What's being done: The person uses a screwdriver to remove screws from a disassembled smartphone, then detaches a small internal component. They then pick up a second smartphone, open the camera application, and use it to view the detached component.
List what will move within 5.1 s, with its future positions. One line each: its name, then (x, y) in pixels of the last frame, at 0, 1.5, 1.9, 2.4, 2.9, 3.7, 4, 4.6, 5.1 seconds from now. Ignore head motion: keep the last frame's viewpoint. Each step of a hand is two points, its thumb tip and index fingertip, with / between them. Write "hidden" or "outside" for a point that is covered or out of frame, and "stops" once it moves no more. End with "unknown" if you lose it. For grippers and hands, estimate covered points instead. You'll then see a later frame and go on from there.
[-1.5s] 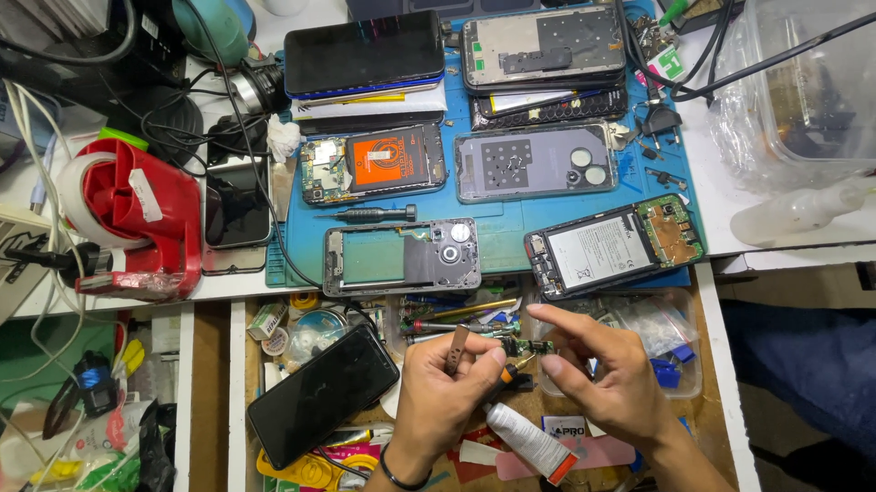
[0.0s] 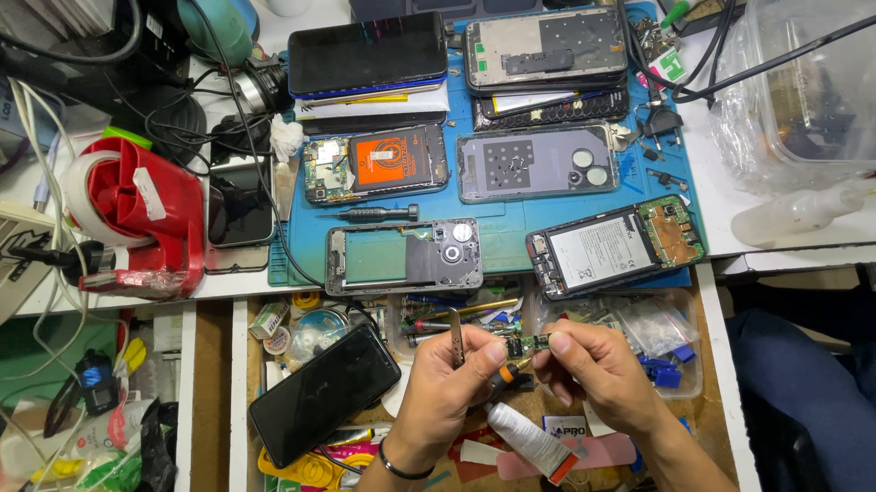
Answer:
small green circuit board: (528, 344) (536, 364) (534, 366) (538, 368) (538, 359) (534, 354) (524, 335) (609, 251) (608, 254)
metal tweezers: (457, 342) (467, 373) (464, 361) (477, 386) (468, 350) (464, 346) (478, 361) (609, 226) (610, 440)
left hand: (500, 348)/(501, 364) (513, 362)/(518, 353) (515, 365)/(518, 369) (520, 371)/(521, 359) (509, 349)/(513, 369) (504, 348)/(508, 363) (511, 346)/(513, 353) (605, 244)/(570, 249) (596, 434)/(577, 432)
right hand: (554, 337)/(539, 371) (564, 351)/(566, 390) (559, 353)/(566, 393) (558, 344)/(564, 391) (560, 341)/(558, 393) (553, 335)/(553, 385) (539, 329)/(560, 380) (739, 271)/(695, 267) (750, 288)/(707, 288)

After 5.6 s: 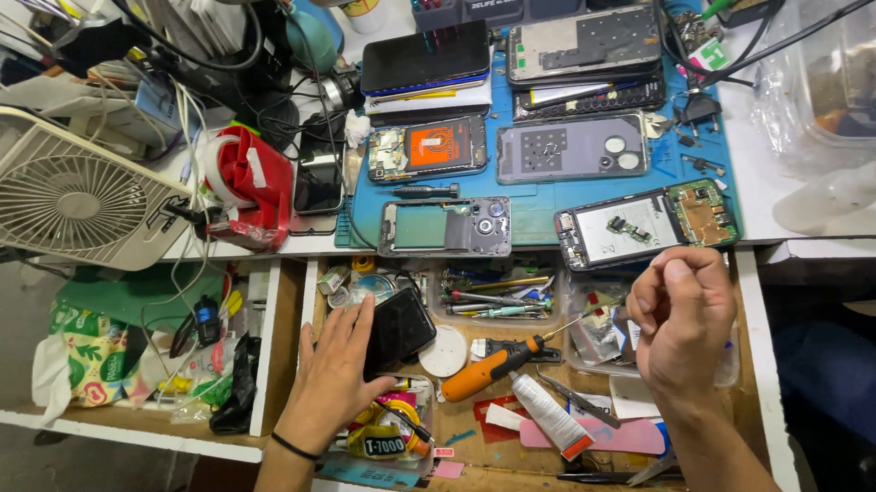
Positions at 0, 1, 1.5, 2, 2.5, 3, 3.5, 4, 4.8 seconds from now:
black smartphone in a case: (386, 335) (492, 294) (525, 268) (518, 278) (509, 285) (480, 312) (480, 309) (474, 315) (514, 270)
left hand: (395, 383)/(369, 296) (526, 309)/(480, 238) (511, 325)/(477, 234) (490, 289)/(481, 241) (421, 279)/(487, 240) (405, 282)/(496, 257) (403, 276)/(494, 238) (397, 282)/(493, 241) (511, 303)/(493, 248)
right hand: (670, 265)/(660, 270) (558, 333)/(508, 292) (575, 284)/(534, 266) (566, 290)/(520, 275) (556, 293)/(523, 274) (528, 314)/(493, 310) (529, 314)/(495, 306) (526, 320)/(489, 317) (564, 295)/(532, 273)

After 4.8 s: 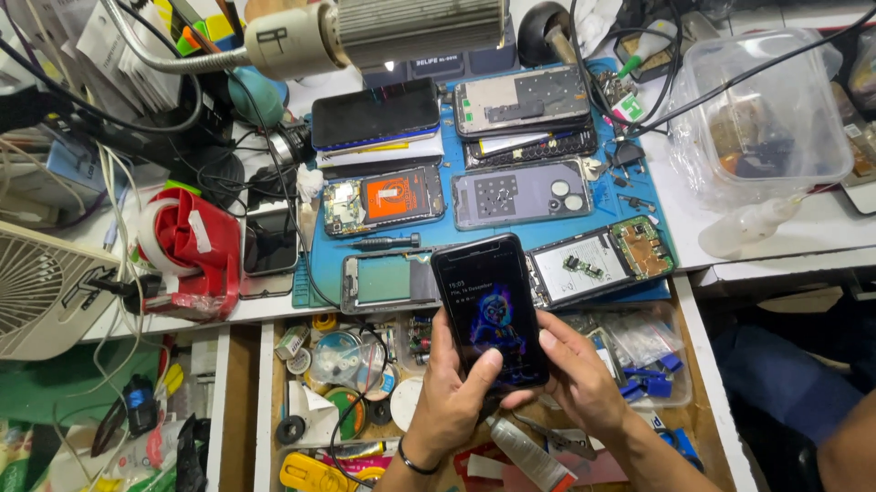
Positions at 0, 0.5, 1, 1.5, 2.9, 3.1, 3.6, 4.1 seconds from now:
black smartphone in a case: (490, 314) (504, 305) (491, 317) (494, 315) (469, 348) (468, 350) (495, 311) (494, 322)
left hand: (494, 351)/(468, 295) (464, 369)/(441, 279) (490, 347)/(472, 303) (471, 353)/(470, 293) (437, 341)/(409, 282) (432, 338)/(413, 284) (494, 380)/(458, 282) (425, 331)/(464, 284)
right hand: (542, 336)/(507, 315) (554, 328)/(521, 306) (552, 334)/(506, 315) (557, 334)/(511, 307) (533, 357)/(481, 343) (531, 357)/(483, 343) (553, 327)/(505, 311) (582, 308)/(565, 279)

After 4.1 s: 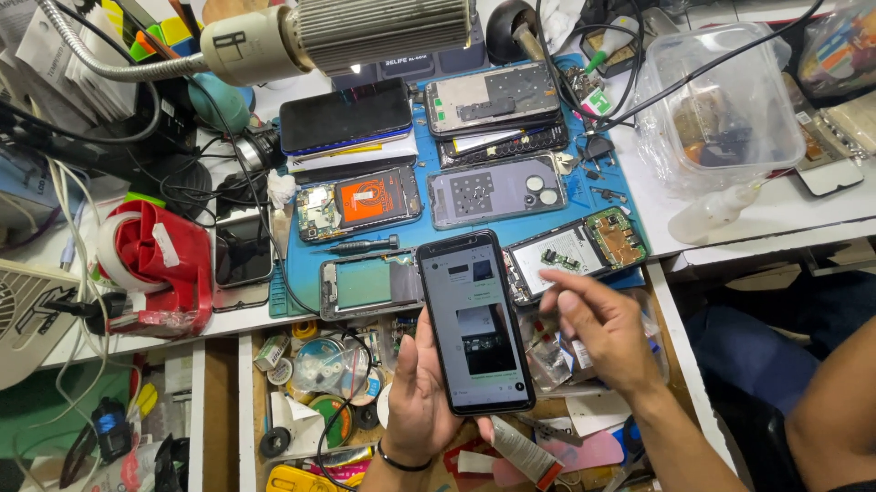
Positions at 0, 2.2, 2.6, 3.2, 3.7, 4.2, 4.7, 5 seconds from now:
small green circuit board: (560, 258) (517, 299) (518, 301) (518, 303) (515, 304) (525, 303) (535, 303) (535, 305)
black smartphone in a case: (475, 323) hidden (442, 324) (439, 319) (438, 315) (437, 317) (435, 316) (430, 333)
right hand: (560, 303)/(542, 274) (526, 307)/(534, 304) (526, 309)/(535, 304) (526, 313)/(536, 307) (527, 312)/(535, 305) (538, 311)/(547, 293) (553, 304)/(552, 292) (552, 307)/(551, 300)

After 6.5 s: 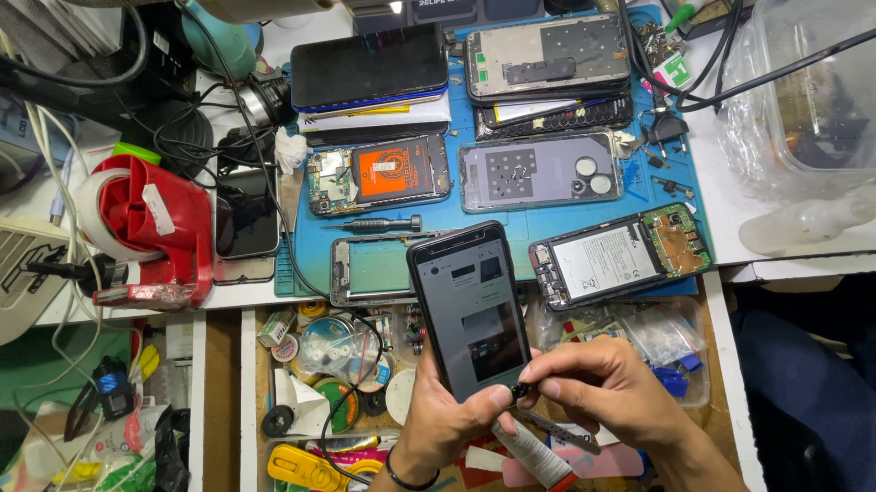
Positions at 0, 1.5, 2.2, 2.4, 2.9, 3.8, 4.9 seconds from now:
small green circuit board: (524, 390) (517, 396) (518, 396) (546, 363) (573, 326) (549, 336) (548, 339)
black smartphone in a case: (472, 317) (471, 314) (469, 313) (467, 315) (463, 318) (461, 316) (455, 315)
left hand: (507, 388)/(487, 320) (502, 391)/(479, 309) (504, 394)/(480, 312) (498, 394)/(484, 314) (485, 382)/(481, 314) (476, 376)/(491, 312) (465, 372)/(480, 311)
right hand: (541, 383)/(525, 380) (548, 408)/(533, 403) (551, 407)/(537, 405) (573, 376)/(568, 365) (595, 337)/(581, 306) (567, 358)/(561, 341) (563, 347)/(557, 349)

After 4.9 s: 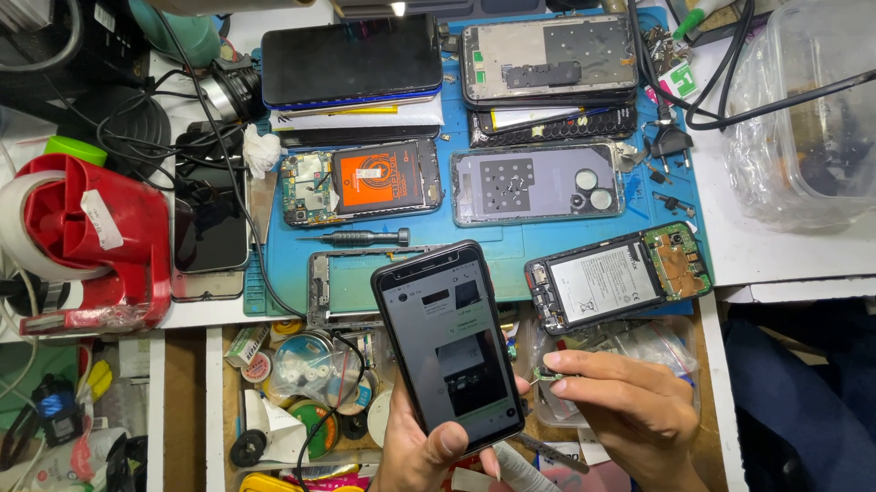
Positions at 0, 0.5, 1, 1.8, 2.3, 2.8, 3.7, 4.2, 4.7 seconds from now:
small green circuit board: (547, 376) (560, 376) (559, 365) hidden hidden hidden (557, 330) (559, 332) hidden
black smartphone in a case: (448, 350) (447, 352) (445, 356) (515, 378) (513, 376) (513, 385) (478, 375) (494, 380) (529, 401)
left hand: (462, 425)/(473, 339) (457, 429)/(474, 344) (445, 433)/(462, 334) (539, 473)/(495, 332) (520, 455)/(491, 322) (451, 449)/(477, 314) (461, 474)/(432, 331) (474, 464)/(445, 332) (512, 471)/(483, 344)
right hand: (563, 384)/(558, 387) (576, 390)/(569, 393) (575, 373)/(572, 376) (563, 358)/(550, 353) (561, 364)/(549, 351) (562, 364)/(551, 352) (570, 345)/(572, 335) (571, 345)/(567, 342) (577, 353)/(570, 332)

